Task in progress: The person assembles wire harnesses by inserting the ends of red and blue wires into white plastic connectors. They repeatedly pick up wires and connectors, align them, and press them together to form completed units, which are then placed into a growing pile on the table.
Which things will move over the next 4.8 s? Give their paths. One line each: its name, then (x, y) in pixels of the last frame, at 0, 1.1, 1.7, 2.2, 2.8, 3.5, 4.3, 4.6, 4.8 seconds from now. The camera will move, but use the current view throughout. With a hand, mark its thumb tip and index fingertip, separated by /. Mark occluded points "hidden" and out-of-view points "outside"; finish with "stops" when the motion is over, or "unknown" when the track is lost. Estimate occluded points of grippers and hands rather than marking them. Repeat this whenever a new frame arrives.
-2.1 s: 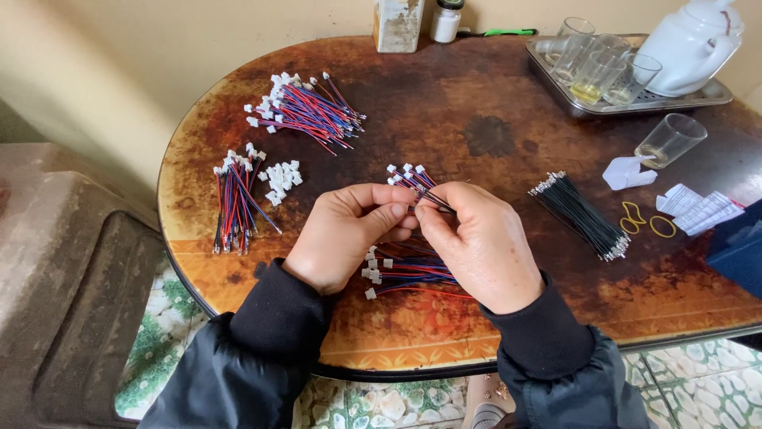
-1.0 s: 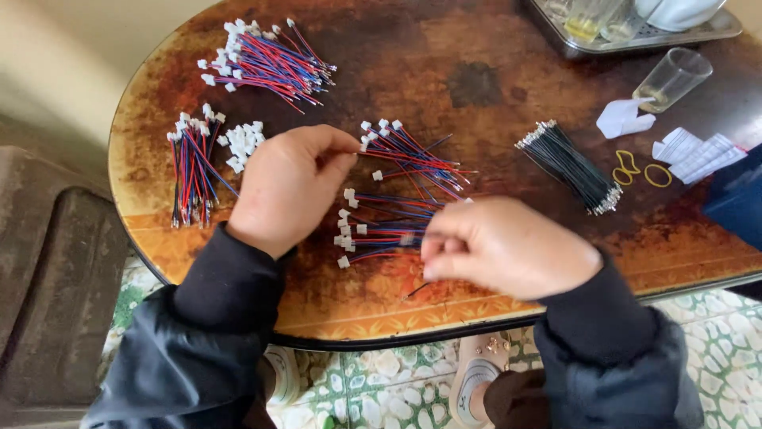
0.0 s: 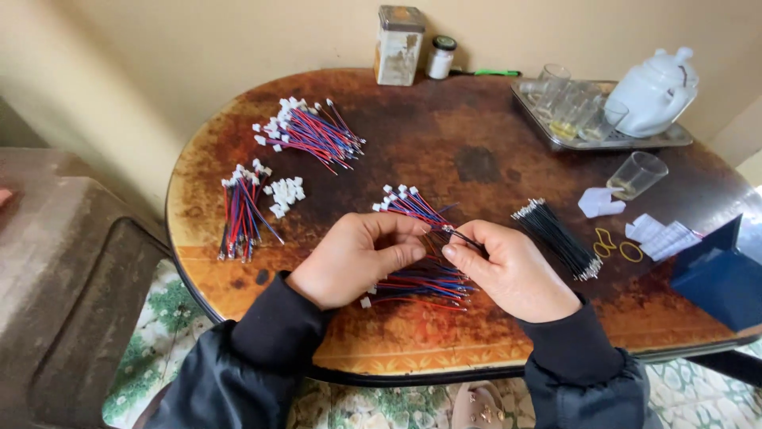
small bunch of black wires: (469, 242) (488, 187) (497, 199) (479, 208) (449, 212) (441, 220) (442, 210) (500, 179) (485, 189)
red-blue wire pair with white connector: (431, 236) (417, 215) (414, 214) (409, 211) (412, 214) (410, 223) (409, 233) (413, 254) (413, 254)
left hand: (421, 255)/(429, 236) (378, 206)/(383, 193) (372, 206)/(370, 204) (366, 190)/(376, 181) (394, 210)/(398, 202) (398, 218)/(401, 205) (390, 226)/(389, 207) (372, 229)/(375, 217) (382, 222)/(384, 211)
right hand: (450, 251)/(450, 256) (472, 187)/(464, 192) (473, 194)/(469, 199) (455, 201)/(453, 205) (430, 208)/(430, 212) (421, 215)/(422, 220) (432, 194)/(422, 209) (499, 184)/(484, 190) (480, 187)/(473, 195)

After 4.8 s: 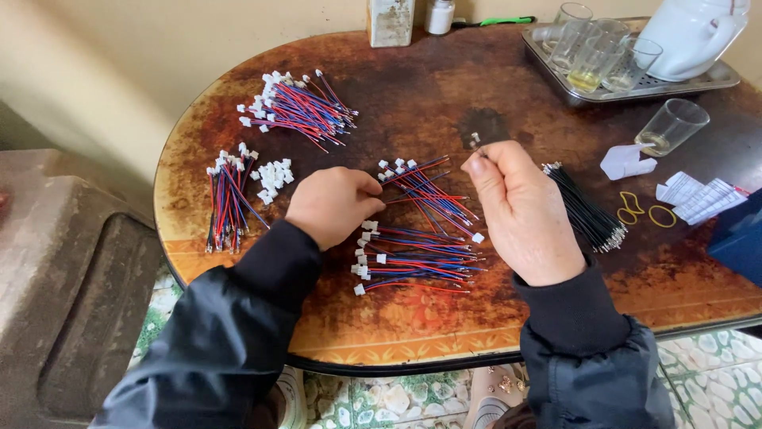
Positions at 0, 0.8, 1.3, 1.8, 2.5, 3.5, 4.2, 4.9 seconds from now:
small bunch of black wires: (483, 157) (445, 206) (443, 199) (437, 201) (429, 203) (474, 180) (429, 209) (435, 212)
red-blue wire pair with white connector: (417, 198) (401, 201) (396, 202) (401, 206) (403, 204) (411, 223) hidden hidden
red-blue wire pair with white connector: (414, 169) (414, 169) (414, 169) (414, 169) (414, 169) (407, 171) (395, 207) (395, 212)
left hand: (377, 200)/(380, 188) (404, 201)/(406, 199) (388, 194)/(399, 193) (391, 200)/(404, 195) (395, 202)/(404, 198) (364, 179)/(360, 171) (387, 207)/(392, 206) (382, 208)/(396, 206)
right hand: (477, 155)/(470, 165) (420, 204)/(417, 201) (417, 196)/(416, 198) (417, 197)/(416, 204) (409, 199)/(410, 202) (460, 176)/(455, 178) (408, 205)/(405, 204) (405, 213)/(409, 212)

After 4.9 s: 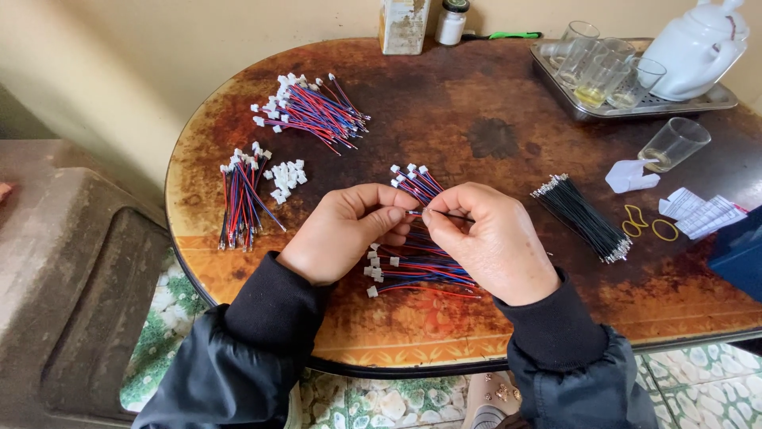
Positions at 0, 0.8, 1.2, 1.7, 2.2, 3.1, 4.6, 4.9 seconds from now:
red-blue wire pair with white connector: (418, 213) (422, 217) (418, 217) (416, 216) (434, 232) hidden hidden hidden
red-blue wire pair with white connector: (467, 226) (467, 226) (467, 226) (467, 226) (467, 226) (466, 213) (396, 180) (397, 188)
left hand: (401, 209)/(414, 209) (403, 214)/(411, 210) (405, 215)/(410, 211) (409, 215)/(413, 208) (392, 222)/(399, 218) (408, 264)/(417, 251) (364, 169)/(369, 151) (368, 175)/(376, 160)
right hand: (426, 215)/(429, 214) (433, 213)/(433, 220) (426, 214)/(427, 222) (421, 211)/(418, 215) (515, 202)/(514, 203) (502, 223)/(506, 216) (498, 221)/(506, 228) (520, 205)/(509, 197)

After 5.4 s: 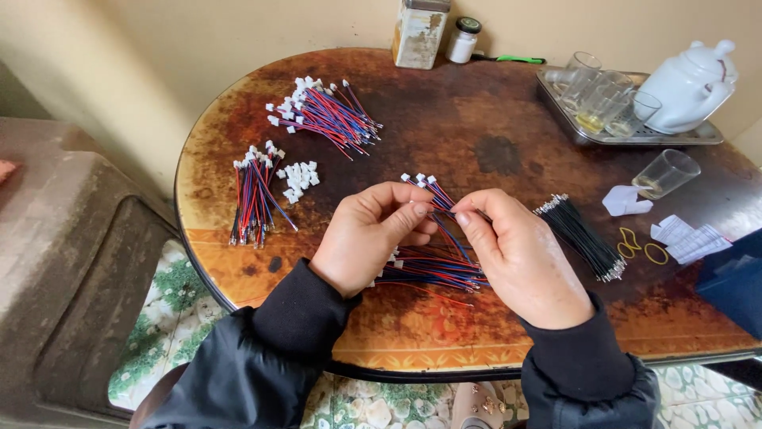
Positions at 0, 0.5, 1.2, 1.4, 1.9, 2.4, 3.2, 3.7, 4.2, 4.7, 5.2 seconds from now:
red-blue wire pair with white connector: (444, 222) (453, 229) (436, 212) (435, 215) (439, 218) (439, 214) (438, 221) (436, 246) (444, 241) (444, 241) hidden
red-blue wire pair with white connector: hidden hidden hidden hidden hidden hidden hidden (442, 213) (443, 211) (439, 202) (423, 218)
left hand: (425, 208)/(429, 203) (425, 209)/(429, 211) (413, 209)/(425, 195) (415, 213)/(422, 193) (417, 216)/(421, 195) (417, 214)/(415, 196) (419, 219)/(420, 200) (392, 227)/(396, 219) (406, 195)/(404, 190) (399, 199)/(405, 197) (413, 226)/(419, 210)
right hand: (465, 216)/(462, 211) (472, 215)/(469, 210) (449, 215)/(452, 218) (453, 217)/(453, 220) (455, 220)/(456, 217) (456, 222)/(454, 221) (447, 222)/(448, 223) (517, 189)/(499, 192) (505, 198)/(507, 200) (469, 211)/(465, 209) (442, 221)/(444, 221)

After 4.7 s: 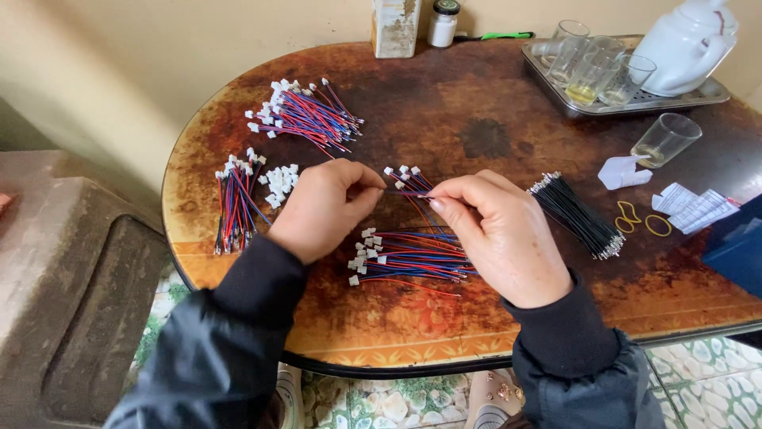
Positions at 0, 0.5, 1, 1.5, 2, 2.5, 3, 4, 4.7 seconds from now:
red-blue wire pair with white connector: (412, 193) (394, 210) (397, 214) (397, 215) (394, 214) (394, 217) (418, 235) stops
thick bunch of black wires: hidden hidden hidden hidden hidden hidden (568, 204) (601, 160) (617, 147)
left hand: (374, 194)/(381, 191) (385, 220)/(393, 203) (379, 212)/(388, 200) (380, 214)/(390, 204) (383, 214)/(391, 204) (386, 216)/(390, 207) (379, 224)/(388, 221) (375, 217)/(383, 215) (371, 203)/(377, 191)
right hand: (437, 200)/(433, 198) (409, 213)/(411, 212) (414, 211)/(415, 215) (409, 213)/(411, 217) (402, 213)/(405, 219) (407, 213)/(407, 214) (562, 216)/(576, 209) (606, 176)/(593, 175) (620, 163)/(600, 163)

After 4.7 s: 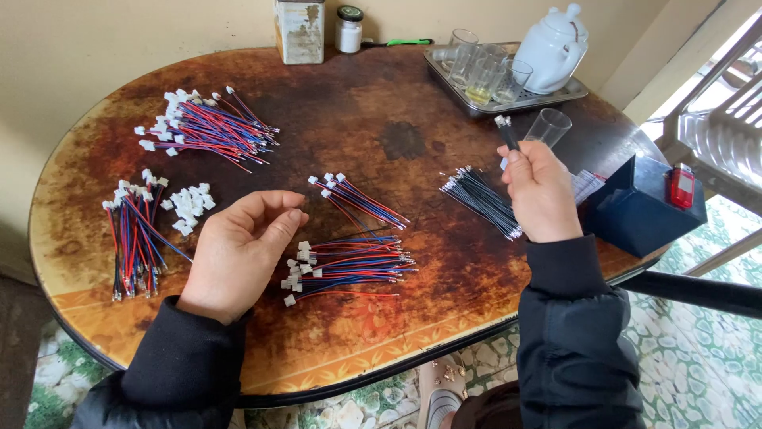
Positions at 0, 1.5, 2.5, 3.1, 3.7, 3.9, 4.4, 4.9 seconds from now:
thick bunch of black wires: (511, 139) (349, 208) (395, 181) (383, 195) (354, 233) (357, 222) (359, 219) (360, 212)
red-blue wire pair with white connector: (344, 206) hidden (349, 215) (343, 225) (327, 226) (331, 238) (336, 238) (341, 233)
left hand: (298, 214)/(302, 201) (347, 220)/(361, 251) (326, 203)/(332, 200) (318, 216)/(313, 207) (308, 217)/(299, 213) (306, 225)/(303, 218) (314, 230)/(312, 222) (320, 225)/(329, 218)
right hand: (515, 153)/(500, 154) (359, 223)/(352, 221) (399, 191)/(402, 196) (387, 204)/(382, 205) (361, 239)/(356, 236) (360, 229)/(354, 229) (360, 227)/(354, 226) (354, 217)/(350, 221)

